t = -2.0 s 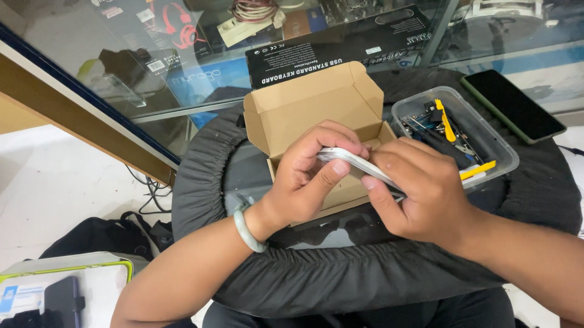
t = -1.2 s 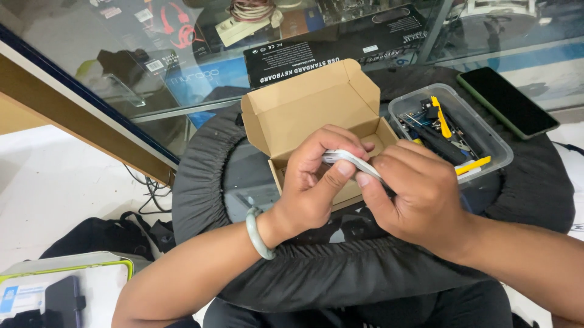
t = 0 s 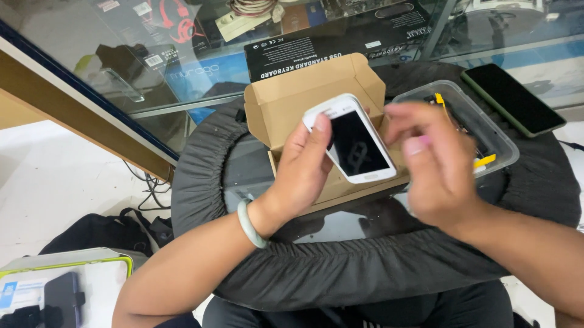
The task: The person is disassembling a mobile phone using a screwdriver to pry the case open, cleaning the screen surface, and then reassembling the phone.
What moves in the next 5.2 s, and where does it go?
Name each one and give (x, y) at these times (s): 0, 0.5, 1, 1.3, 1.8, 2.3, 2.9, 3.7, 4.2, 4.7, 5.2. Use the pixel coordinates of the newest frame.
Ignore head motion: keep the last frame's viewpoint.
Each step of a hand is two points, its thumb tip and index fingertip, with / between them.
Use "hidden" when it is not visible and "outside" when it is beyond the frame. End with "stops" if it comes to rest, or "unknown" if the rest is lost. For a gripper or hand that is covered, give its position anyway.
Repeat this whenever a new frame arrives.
white Samsung smartphone: (351, 139) (337, 144) (337, 144) (331, 160) (336, 159) (336, 157) (336, 155) (333, 152) (334, 154) (345, 156) (343, 153)
black screwdriver with pink cap: (418, 142) (481, 171) (443, 147) (468, 102) (429, 157) (422, 164) (404, 171) (412, 164) (406, 181) (430, 167) (443, 131)
left hand: (322, 121)/(351, 105) (312, 108)/(347, 109) (309, 109)/(349, 113) (317, 111)/(343, 123) (322, 115)/(343, 126) (321, 114)/(340, 125) (336, 126)/(331, 119) (370, 154)/(324, 122) (369, 155)/(326, 125) (360, 154)/(338, 133) (366, 152)/(337, 123)
right hand: (412, 140)/(392, 110) (481, 192)/(469, 142) (455, 162)/(436, 133) (447, 136)/(430, 107) (451, 175)/(418, 142) (434, 169)/(408, 148) (411, 186)/(391, 165) (419, 173)/(398, 153) (408, 198)/(389, 176) (437, 177)/(412, 158) (444, 123)/(414, 124)

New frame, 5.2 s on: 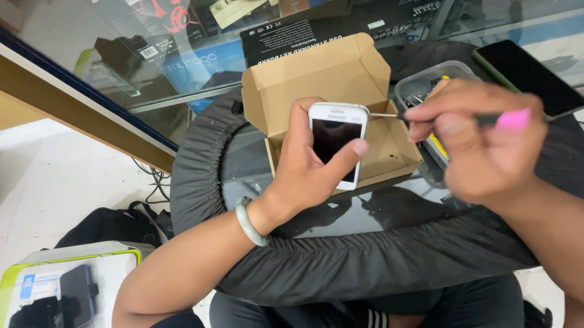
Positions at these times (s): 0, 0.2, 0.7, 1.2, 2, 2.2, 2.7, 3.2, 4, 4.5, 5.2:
white Samsung smartphone: (337, 145) (336, 146) (338, 148) (336, 142) (350, 132) (339, 126) (345, 130) (354, 129) (348, 136) (349, 151) (355, 171)
black screwdriver with pink cap: (443, 118) (419, 153) (449, 125) (407, 105) (389, 105) (375, 97) (374, 101) (385, 104) (358, 110) (347, 118) hidden
left hand: (361, 143)/(331, 112) (371, 151)/(328, 112) (366, 152)/(337, 104) (366, 147)/(331, 111) (348, 141)/(343, 126) (340, 134)/(329, 120) (349, 151)/(347, 116) (337, 148)/(343, 126) (325, 122)/(340, 118) (346, 133)/(328, 136) (350, 157)/(327, 156)
right hand: (443, 110)/(411, 111) (411, 164)/(393, 145) (462, 117)/(422, 117) (374, 131)/(384, 117) (367, 135)/(369, 123) (356, 138)/(358, 117) (365, 133)/(359, 122) (370, 131)/(370, 120) (347, 147)/(350, 130) (339, 161)/(347, 149) (356, 165)/(336, 152)

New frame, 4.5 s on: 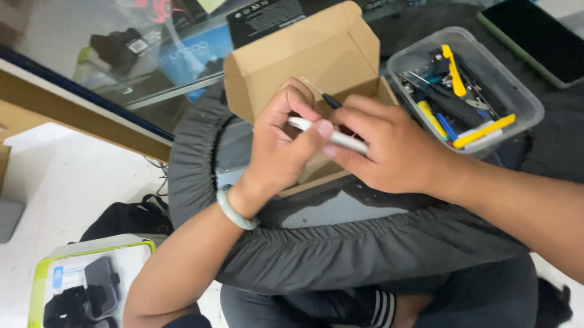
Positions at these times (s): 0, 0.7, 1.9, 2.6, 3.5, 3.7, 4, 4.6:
white Samsung smartphone: (336, 138) (341, 160) (336, 163) (376, 89) (384, 90) (380, 94) (356, 118) (352, 115)
black screwdriver with pink cap: (333, 102) hidden (295, 97) hidden (392, 52) (389, 45) (368, 63) (362, 70)
brown cardboard box: (315, 98) (315, 98) (315, 98) (315, 98) (322, 119) (316, 118) stops
left hand: (328, 120)/(311, 124) (328, 147)/(305, 148) (319, 153)/(300, 150) (277, 80)/(271, 71) (219, 50)/(223, 36) (207, 39)/(216, 37) (187, 37)/(219, 34) (173, 50)/(224, 48)
right hand: (327, 148)/(336, 136) (345, 152)/(326, 138) (353, 158)/(336, 145) (409, 62)/(372, 66) (370, 95)/(382, 68) (366, 96)/(372, 68) (351, 122)/(350, 89) (353, 114)/(345, 97)

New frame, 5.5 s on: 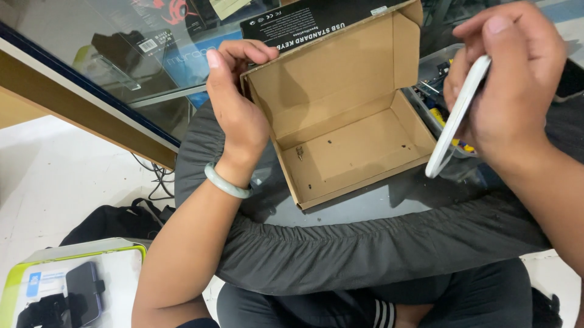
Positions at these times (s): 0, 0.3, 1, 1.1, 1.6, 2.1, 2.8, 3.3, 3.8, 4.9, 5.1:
white Samsung smartphone: (458, 117) (441, 117) (430, 134) (430, 133) (454, 121) (455, 126) (477, 143) (491, 158) (484, 159) (496, 118) (447, 107)
black screwdriver with pink cap: hidden hidden (462, 64) (464, 63) (493, 34) (480, 46) (470, 63) (469, 83) (457, 91) hidden hidden
brown cardboard box: (339, 114) (341, 116) (334, 119) (333, 117) (337, 119) (336, 121) (338, 130) (341, 141) (341, 137) (340, 145) (343, 147)
left hand: (209, 56)/(263, 61) (209, 63)/(263, 68) (211, 70)/(252, 80) (210, 69)/(251, 80) (202, 48)/(257, 56) (241, 90)/(262, 65) (270, 140)/(283, 102) (239, 128)/(274, 108) (236, 121)/(275, 111) (279, 125)/(288, 103) (330, 151)/(325, 108)
right hand: (492, 19)/(464, 38) (457, 31)/(443, 36) (425, 51)/(418, 62) (428, 47)/(421, 63) (462, 12)/(442, 44) (441, 28)/(448, 73) (424, 67)/(422, 89) (428, 92)/(436, 111) (421, 102)/(421, 110) (479, 33)/(475, 56) (461, 9)/(449, 36)

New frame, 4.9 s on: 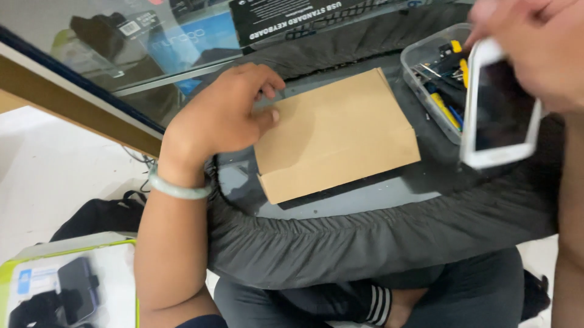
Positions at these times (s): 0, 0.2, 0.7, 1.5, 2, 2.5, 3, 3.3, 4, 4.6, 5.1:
white Samsung smartphone: (500, 105) (449, 93) (379, 139) (301, 72) (345, 146) (383, 149) (355, 88) (341, 95) (367, 125) (378, 125) (341, 122)
black screwdriver with pink cap: hidden hidden (371, 41) (407, 127) hidden hidden hidden (419, 114) stops
brown cardboard box: (336, 136) (339, 138) (338, 158) (310, 119) (294, 114) stops
left hand: (271, 114)/(280, 91) (325, 142)/(320, 95) (378, 153)/(352, 85) (289, 49)/(307, 29) (297, 85)/(385, 76) (395, 145)/(410, 159) (340, 110)/(368, 97) (339, 107)/(351, 85) (357, 107)/(347, 122) (334, 104)/(417, 131) (328, 103)/(360, 66)
right hand: (484, 12)/(479, 37) outside/(452, 15) (356, 47)/(353, 28) (395, 99)/(369, 101) (315, 175)/(309, 76) (391, 57)/(390, 19) (350, 134)/(355, 128) (348, 128)/(377, 131) (372, 92)/(390, 104) (427, 43)/(409, 95) (327, 186)/(334, 85)

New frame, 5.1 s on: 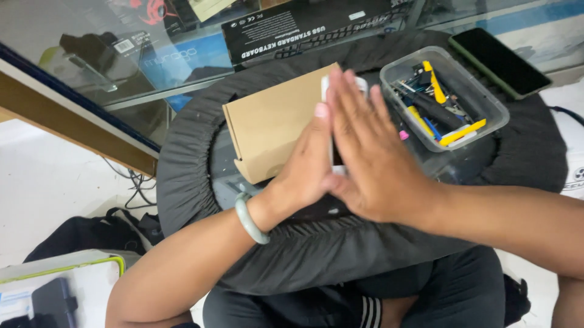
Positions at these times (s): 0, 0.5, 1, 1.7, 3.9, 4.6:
white Samsung smartphone: (334, 126) (325, 100) (393, 177) hidden (316, 94) (278, 68)
left hand: (322, 108)/(348, 78) (289, 101)/(352, 109) (378, 152)/(405, 195) (350, 145)/(378, 118) (285, 89)/(338, 79) (239, 55)/(299, 46)
right hand: (323, 182)/(327, 92) (307, 250)/(315, 147) (398, 86)/(405, 4) (336, 220)/(300, 120) (467, 34)/(518, 46) (476, 55)/(531, 25)

